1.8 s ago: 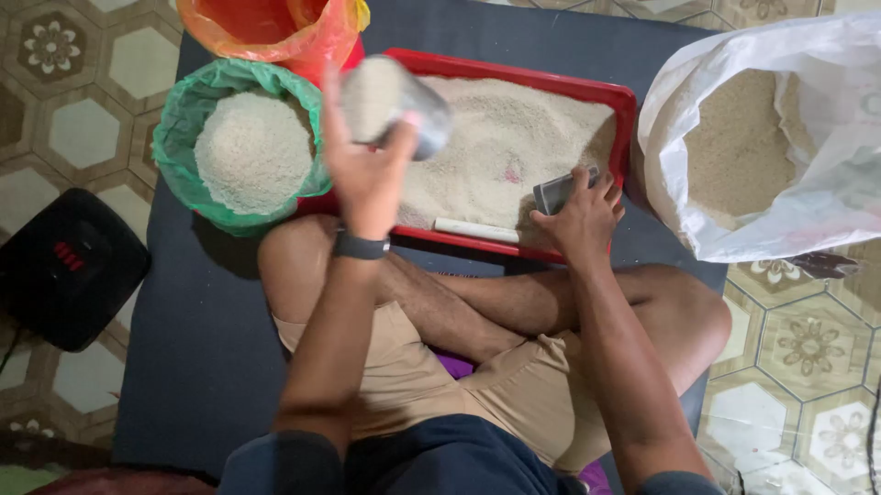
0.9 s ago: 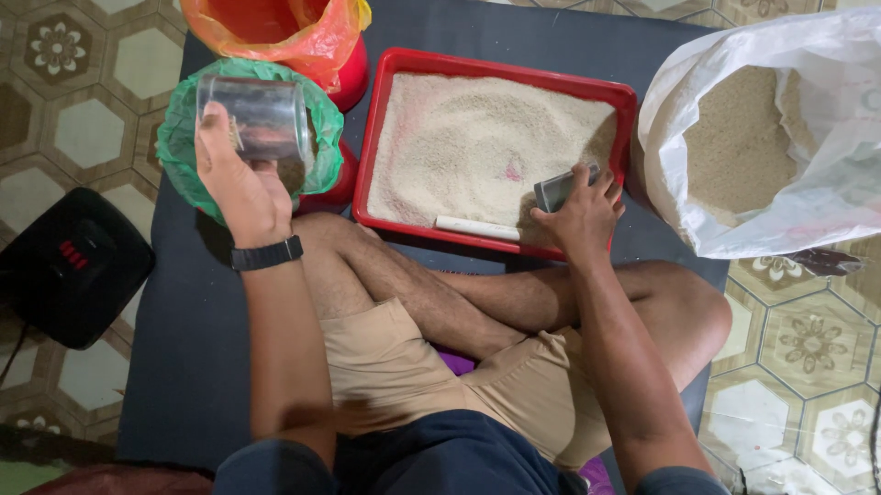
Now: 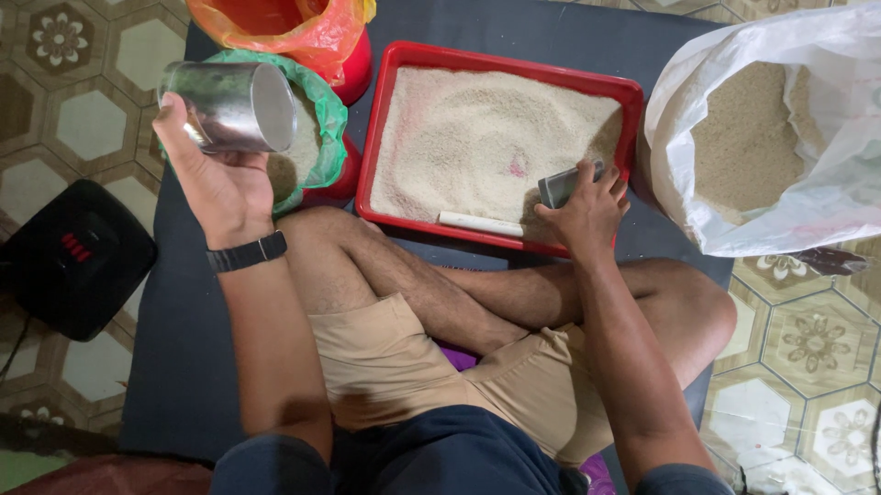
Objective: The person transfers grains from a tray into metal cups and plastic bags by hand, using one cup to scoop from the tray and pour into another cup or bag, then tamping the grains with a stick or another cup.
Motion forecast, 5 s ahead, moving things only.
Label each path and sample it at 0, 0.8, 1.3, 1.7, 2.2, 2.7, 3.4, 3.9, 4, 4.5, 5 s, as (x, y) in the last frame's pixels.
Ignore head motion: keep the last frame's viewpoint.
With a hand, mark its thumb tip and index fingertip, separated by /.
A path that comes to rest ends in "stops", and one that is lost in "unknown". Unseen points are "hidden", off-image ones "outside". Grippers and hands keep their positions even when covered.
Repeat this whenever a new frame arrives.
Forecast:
small metal cup: (230, 106) (239, 115) (393, 131) (443, 175) (444, 176) (464, 166) (446, 183) (443, 155) (440, 152) (504, 170) (511, 175)
large metal cup: (569, 186) (570, 186) (576, 189) (572, 188) (514, 183) (525, 184) (509, 167) (507, 167) (520, 162) (576, 143) (579, 142)
left hand: (164, 109)/(196, 88) (199, 110)/(201, 105) (386, 110)/(349, 102) (446, 163)/(413, 166) (466, 202)/(424, 152) (485, 173)/(444, 155) (466, 202)/(417, 162) (475, 167)/(406, 134) (474, 166)/(403, 133) (521, 199)/(519, 179) (514, 203)/(520, 183)
right hand: (541, 208)/(582, 169) (540, 209)/(584, 170) (536, 196)/(595, 169) (531, 192)/(604, 172) (477, 200)/(541, 168) (511, 181)/(555, 176) (478, 193)/(528, 149) (509, 161)/(536, 156) (530, 154)/(547, 154) (585, 155)/(625, 144) (562, 167)/(637, 133)

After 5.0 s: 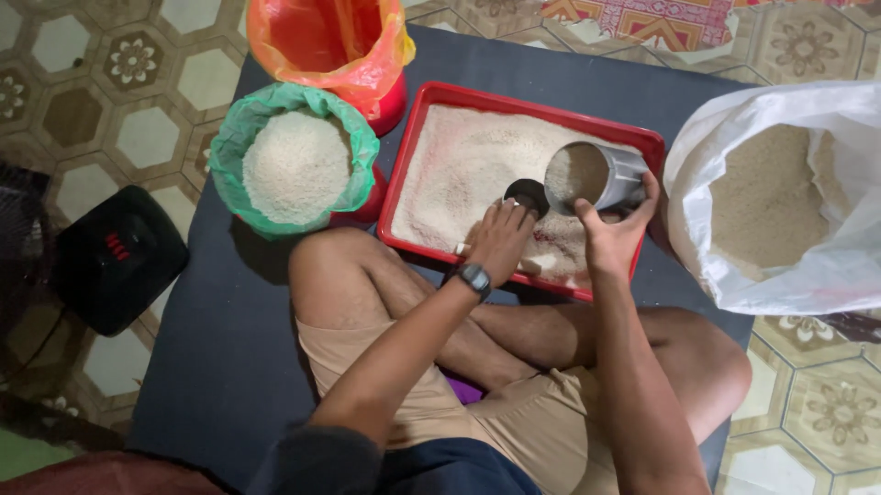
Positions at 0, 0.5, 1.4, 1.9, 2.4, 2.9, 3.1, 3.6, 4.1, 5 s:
left hand: (528, 233)/(535, 214) (511, 260)/(528, 224) (509, 261)/(527, 226) (510, 261)/(524, 230) (512, 260)/(521, 232) (515, 261)/(524, 229) (495, 272)/(501, 249) (477, 258)/(476, 237) (481, 268)/(479, 248) (471, 242)/(476, 241)
right hand: (576, 201)/(652, 174) (567, 205)/(645, 172) (555, 209)/(630, 171) (551, 213)/(629, 169) (554, 212)/(632, 171) (550, 214)/(629, 170) stops

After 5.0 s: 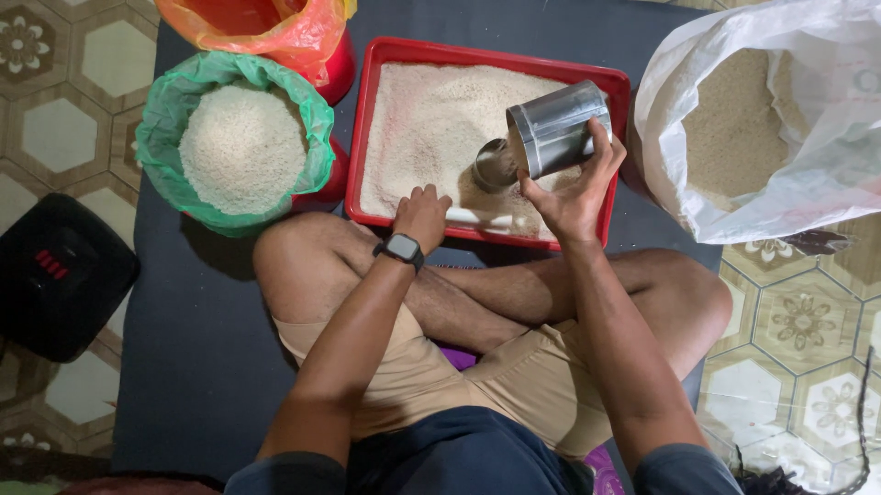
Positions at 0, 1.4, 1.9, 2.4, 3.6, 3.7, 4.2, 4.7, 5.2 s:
large metal cup: (559, 129) (559, 129) (554, 128) (542, 127) (543, 198) (551, 191) (531, 130) (569, 153) (569, 171)
white stick: (472, 217) (470, 219) (470, 218) (468, 215) (469, 161) (464, 156) (456, 144) (471, 139) (504, 170)
left hand: (440, 209)/(445, 207) (441, 209)/(448, 204) (441, 210)/(450, 208) (442, 208)/(449, 205) (441, 196)/(438, 177) (441, 193)/(436, 176) (442, 182)/(435, 164) (466, 181)/(459, 159) (484, 206)/(477, 180)
right hand: (517, 171)/(593, 116) (518, 170)/(593, 116) (514, 172)/(582, 121) (514, 172)/(556, 128) (527, 194)/(579, 186) (540, 187)/(591, 177) (519, 176)/(546, 111) (544, 197)/(588, 133) (539, 198)/(595, 148)

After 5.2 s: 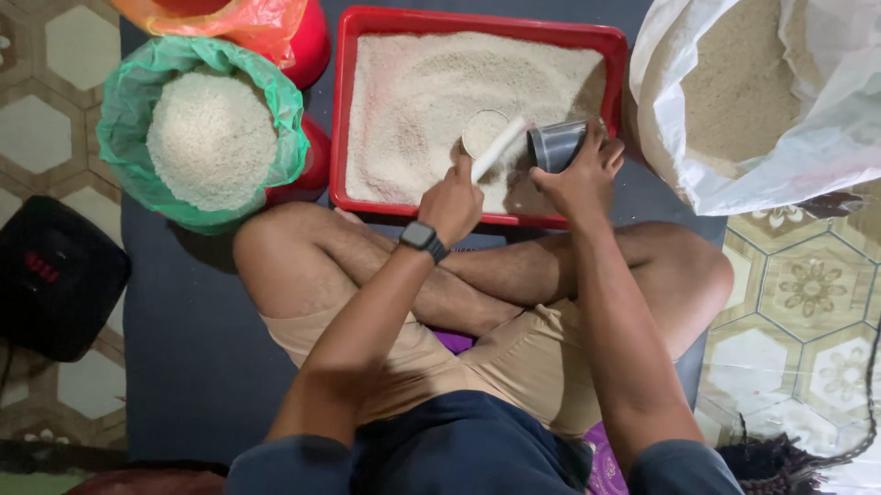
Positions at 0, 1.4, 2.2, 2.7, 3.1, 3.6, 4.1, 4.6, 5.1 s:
large metal cup: (563, 147) (562, 150) (560, 149) (561, 146) (559, 145) (557, 148) (542, 165) (545, 162) (546, 157)
white stick: (496, 148) (460, 181) stops
left hand: (474, 190)/(467, 162) (451, 242)/(446, 245) (466, 223)/(468, 217) (453, 225)/(448, 229) (473, 231)/(465, 235) (473, 232)/(468, 240) (466, 246)/(469, 234) (478, 176)/(452, 122) (498, 166)/(462, 112)
right hand: (532, 178)/(590, 121) (530, 172)/(589, 124) (532, 170)/(592, 119) (532, 167)/(590, 117) (530, 167)/(588, 116) (523, 169)/(582, 122) (508, 181)/(569, 136) (512, 178)/(571, 132) (513, 175)/(568, 129)

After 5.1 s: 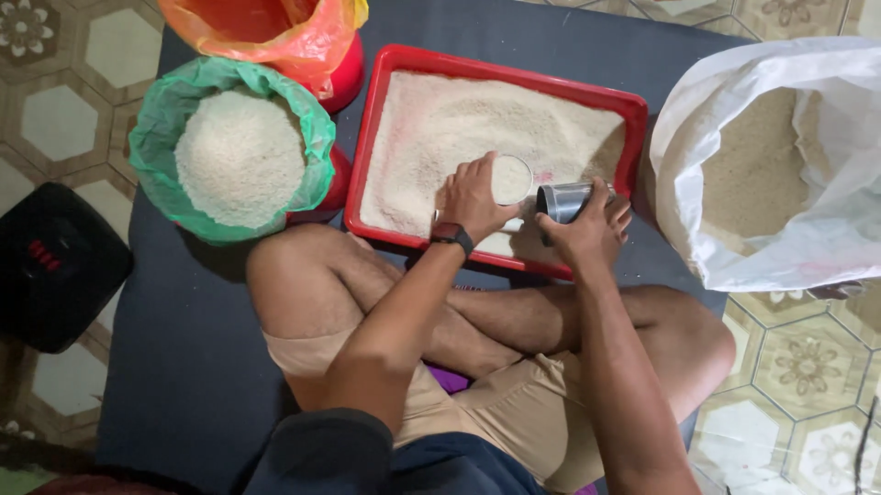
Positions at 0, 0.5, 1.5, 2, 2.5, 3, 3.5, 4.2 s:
small metal cup: (507, 180) (422, 141) (210, 130) (198, 121) (194, 127) (227, 135) (437, 168) (428, 189)
left hand: (522, 207)/(493, 153) (452, 158)/(377, 108) (158, 128)/(183, 102) (124, 125)/(168, 96) (134, 128)/(168, 100) (187, 133)/(156, 108) (432, 151)/(411, 148) (391, 162)/(371, 184)

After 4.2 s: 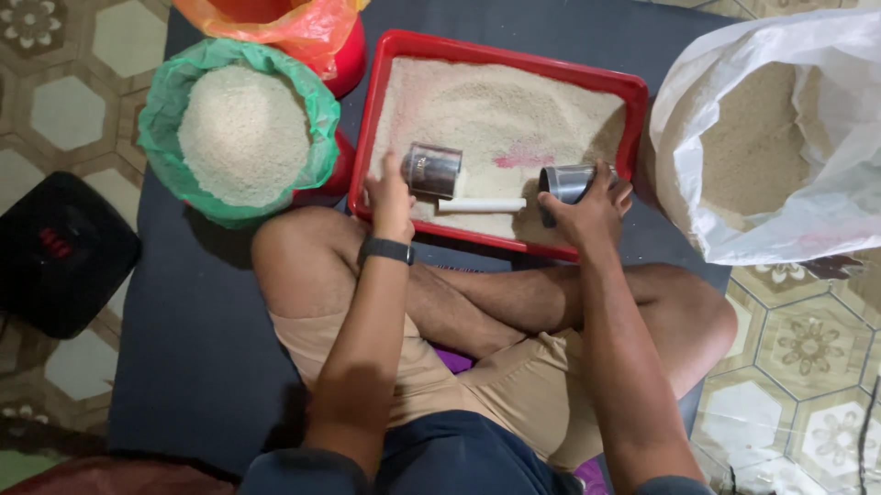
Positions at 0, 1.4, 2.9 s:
red bucket lined with green bag: (240, 132) (234, 138) (214, 131)
left hand: (392, 145)/(372, 170) (305, 157)/(328, 149) (176, 189)/(167, 171)
right hand: (540, 197)/(598, 162) (530, 202)/(590, 165) (306, 156)/(322, 137)

